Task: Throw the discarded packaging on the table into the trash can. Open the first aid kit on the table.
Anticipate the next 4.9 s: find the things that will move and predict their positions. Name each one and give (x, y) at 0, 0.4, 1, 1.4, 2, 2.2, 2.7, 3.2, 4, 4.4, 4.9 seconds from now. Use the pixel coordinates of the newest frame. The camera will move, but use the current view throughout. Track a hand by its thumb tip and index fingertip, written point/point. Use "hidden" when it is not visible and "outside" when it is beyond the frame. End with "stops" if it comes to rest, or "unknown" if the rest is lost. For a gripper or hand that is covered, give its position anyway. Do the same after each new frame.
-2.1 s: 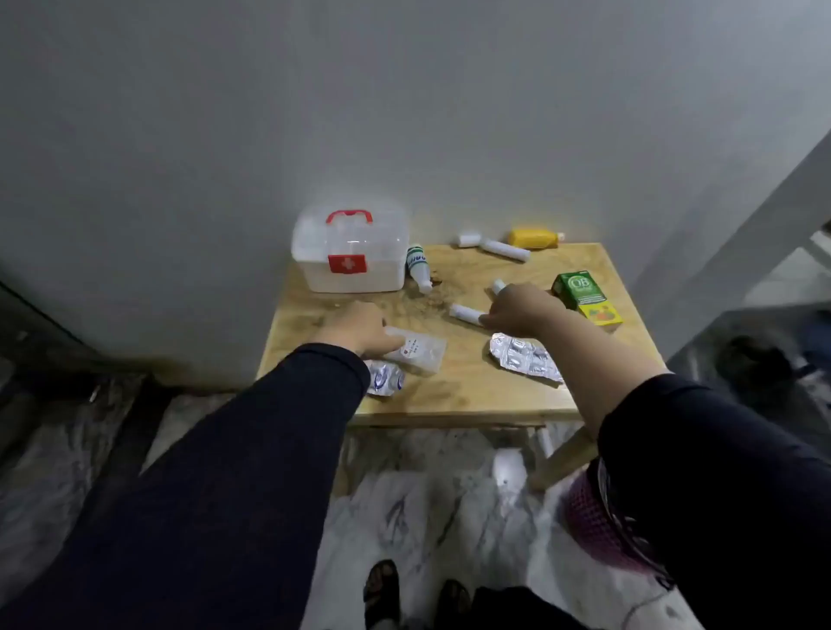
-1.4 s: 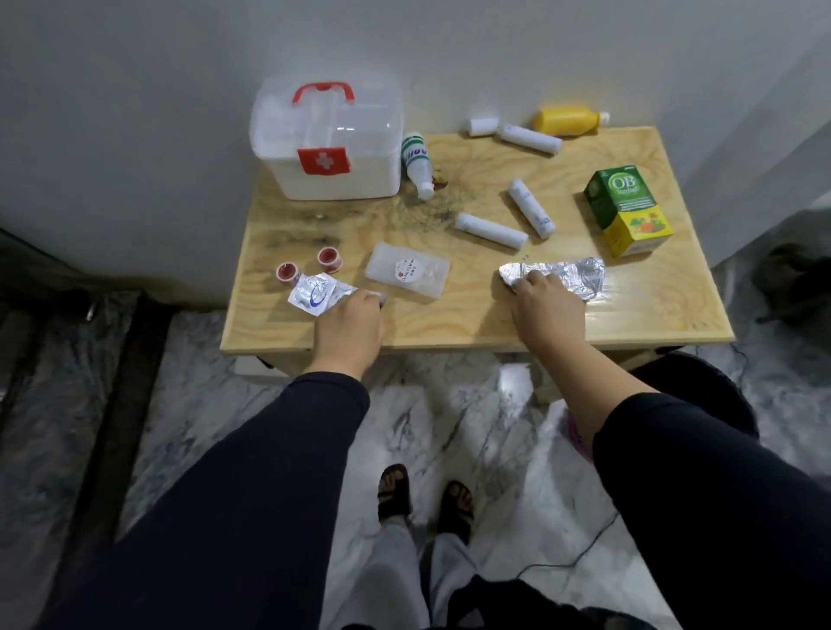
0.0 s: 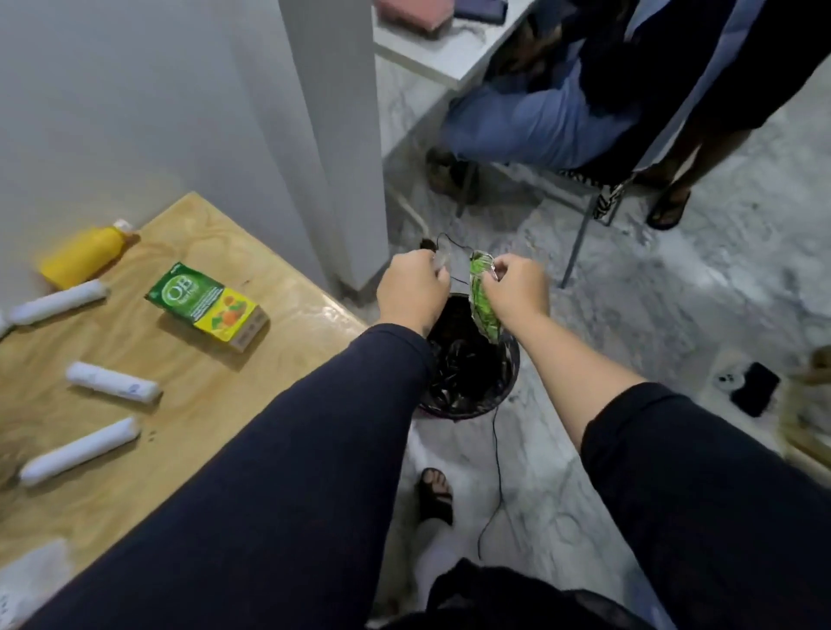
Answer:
small silver and blue foil pack: (440, 264) (435, 360) hidden hidden hidden hidden hidden hidden hidden hidden hidden
large silver and green foil pack: (483, 299) (465, 373) stops
left hand: (436, 270)/(433, 287) (437, 289)/(430, 286) (228, 349)/(224, 318) outside outside outside outside outside outside outside outside
right hand: (487, 271)/(486, 275) (474, 303)/(479, 294) (291, 340)/(313, 305) outside outside outside outside outside outside outside outside

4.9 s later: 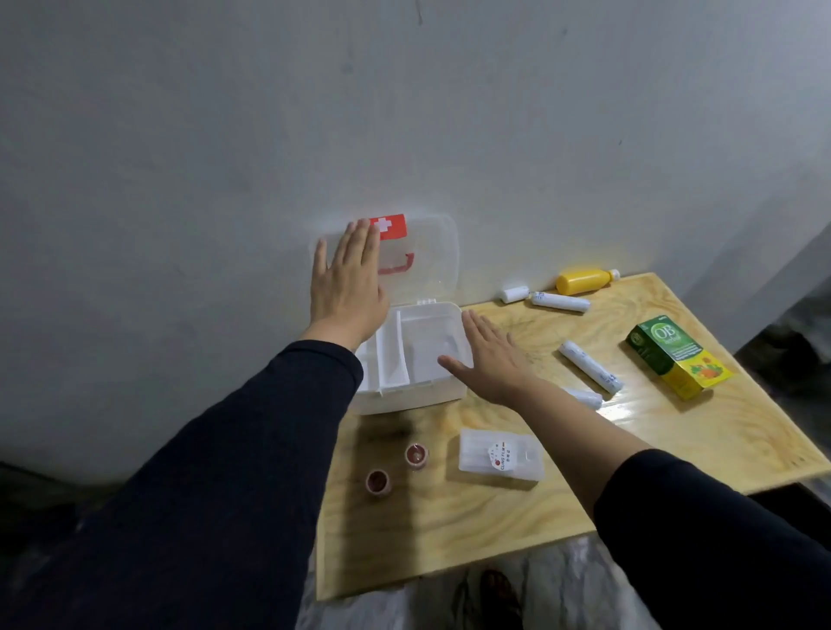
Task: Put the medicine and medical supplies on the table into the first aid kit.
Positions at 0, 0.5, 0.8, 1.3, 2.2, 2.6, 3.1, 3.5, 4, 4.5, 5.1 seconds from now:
green and yellow medicine box: (678, 356) (678, 356) (678, 347) (675, 347) (453, 328) (416, 338) (409, 346) (417, 364) stops
clear plastic case with label: (500, 456) (500, 456) (500, 456) (500, 456) (500, 456) (500, 456) (500, 456) (500, 456) (494, 443) (503, 358) (421, 339)
left hand: (375, 276)/(369, 219) (572, 341)/(572, 311) (631, 360)/(629, 337) (643, 365)/(638, 344) (398, 374)/(359, 339) (396, 379)/(365, 343) (396, 377)/(364, 344) (395, 378)/(362, 348) (395, 380)/(364, 350) (396, 375)/(361, 348) (396, 385)/(364, 354)
right hand: (440, 353)/(465, 308) (632, 387)/(657, 348) (689, 387)/(718, 346) (690, 382)/(705, 345) (460, 333)/(466, 292) (426, 345)/(427, 315) (418, 355)/(414, 318) (491, 406)/(491, 372) (508, 468)/(509, 422) (519, 380)/(509, 337) (430, 349)/(430, 311)

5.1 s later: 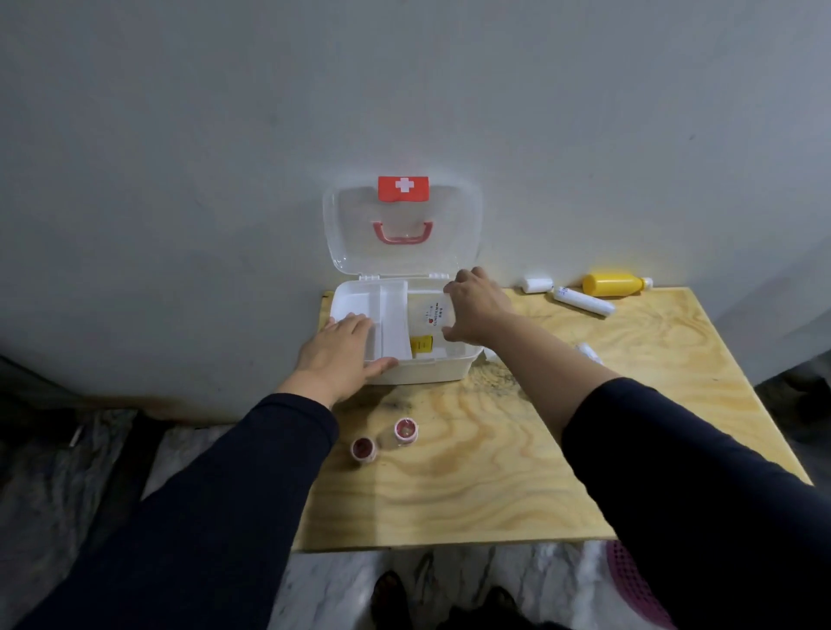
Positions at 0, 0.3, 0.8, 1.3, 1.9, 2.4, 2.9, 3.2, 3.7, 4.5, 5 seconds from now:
white bottle with green label: (488, 325) (488, 325) (488, 325) (491, 322) (517, 265) (453, 311) stops
yellow bottle with white cap: (614, 284) (614, 284) (614, 284) (614, 284) (614, 284) (614, 284) (614, 284) (614, 284) (614, 284) (637, 279) (633, 271)
left hand: (399, 357)/(371, 320) (397, 355)/(371, 314) (397, 355)/(370, 315) (396, 355)/(370, 313) (400, 359)/(374, 320) (400, 363)/(375, 320) (408, 340)/(374, 332) (489, 273)/(477, 267) (607, 291)/(585, 294) (620, 291)/(604, 297) (578, 286)/(558, 284)
right hand: (440, 327)/(448, 287) (417, 331)/(427, 300) (489, 281)/(483, 271) (501, 340)/(508, 331) (531, 245)/(544, 226) (459, 293)/(464, 270) (462, 286)/(474, 263) (561, 298)/(561, 283) (668, 298)/(660, 280) (658, 284)/(658, 276) (641, 243)/(641, 235)

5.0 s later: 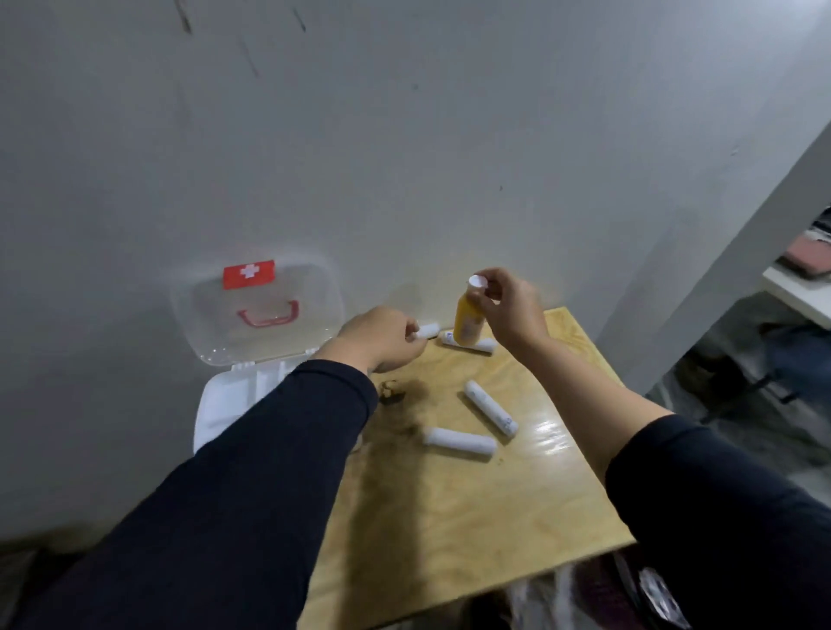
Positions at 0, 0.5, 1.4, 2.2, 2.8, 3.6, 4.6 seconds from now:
yellow bottle with white cap: (470, 313) (322, 382) (331, 396) stops
pair of long white bandage rolls: (475, 426) (475, 426) (475, 426) (439, 435) (355, 374) (286, 415) hidden
left hand: (425, 336)/(416, 335) (288, 434)/(260, 389) (280, 436)/(253, 395) (280, 436)/(253, 396) (280, 439)/(253, 397) (280, 437)/(253, 398) (348, 362)/(351, 349)
right hand: (473, 286)/(476, 278) (314, 349)/(330, 336) (420, 392)/(429, 379) (436, 451)/(447, 403) (345, 380)/(363, 348) (295, 425)/(291, 383) (396, 360)/(386, 339)

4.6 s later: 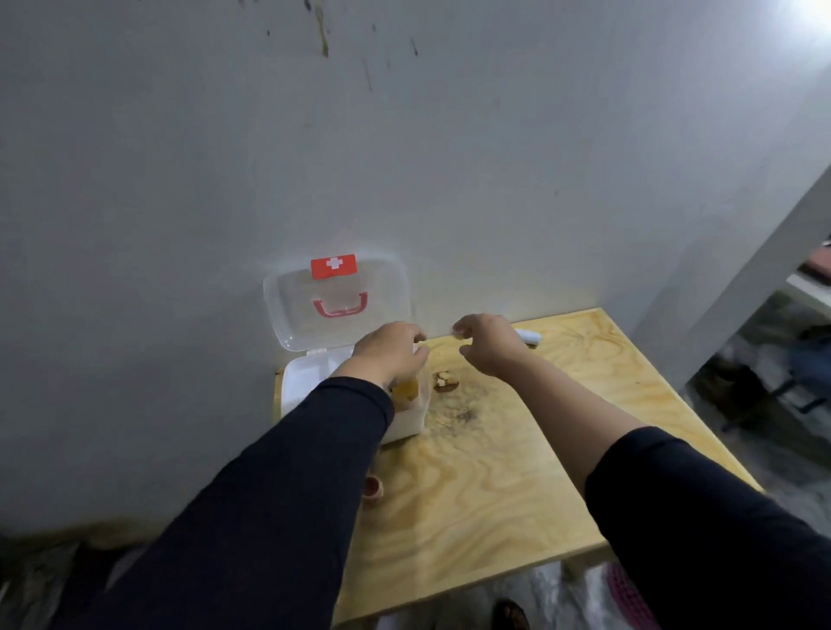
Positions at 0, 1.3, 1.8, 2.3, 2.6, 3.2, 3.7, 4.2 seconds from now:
long and short white bandage rolls: (525, 336) (484, 324) (504, 316) (381, 349) (303, 410) (326, 373) (323, 404) (323, 404)
pair of small red-lidded jars: (371, 488) (371, 488) (371, 488) (371, 488) (371, 488) (371, 488) (371, 488) (330, 516)
left hand: (427, 343)/(424, 335) (467, 351)/(461, 352) (472, 339)/(466, 341) (352, 380)/(344, 352) (319, 430)/(286, 387) (318, 421)/(294, 379) (316, 420)/(293, 379) (286, 506)/(274, 466)
right hand: (466, 344)/(454, 326) (479, 337)/(467, 325) (490, 334)/(478, 316) (376, 357)/(373, 324) (308, 409)/(314, 392) (330, 358)/(338, 339) (328, 368)/(335, 359) (321, 514)/(332, 482)

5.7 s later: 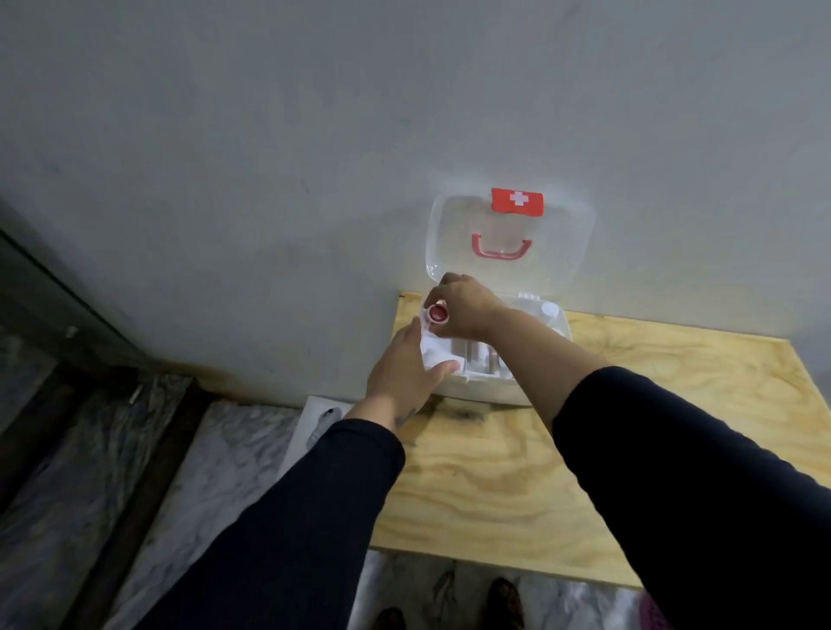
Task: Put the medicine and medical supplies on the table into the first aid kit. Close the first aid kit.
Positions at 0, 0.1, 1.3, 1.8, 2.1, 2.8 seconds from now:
white first aid kit with red handle: (500, 318) (500, 318) (497, 320) (500, 344) (495, 346) (495, 310)
left hand: (458, 356)/(427, 312) (457, 355)/(427, 311) (466, 347)/(427, 312) (488, 321)/(471, 285) (487, 352)/(471, 298) (480, 331)/(474, 265)
right hand: (430, 323)/(426, 305) (429, 323)/(427, 305) (535, 230)/(528, 210) (516, 374)/(515, 344) (503, 379)/(510, 348) (506, 340)/(531, 284)

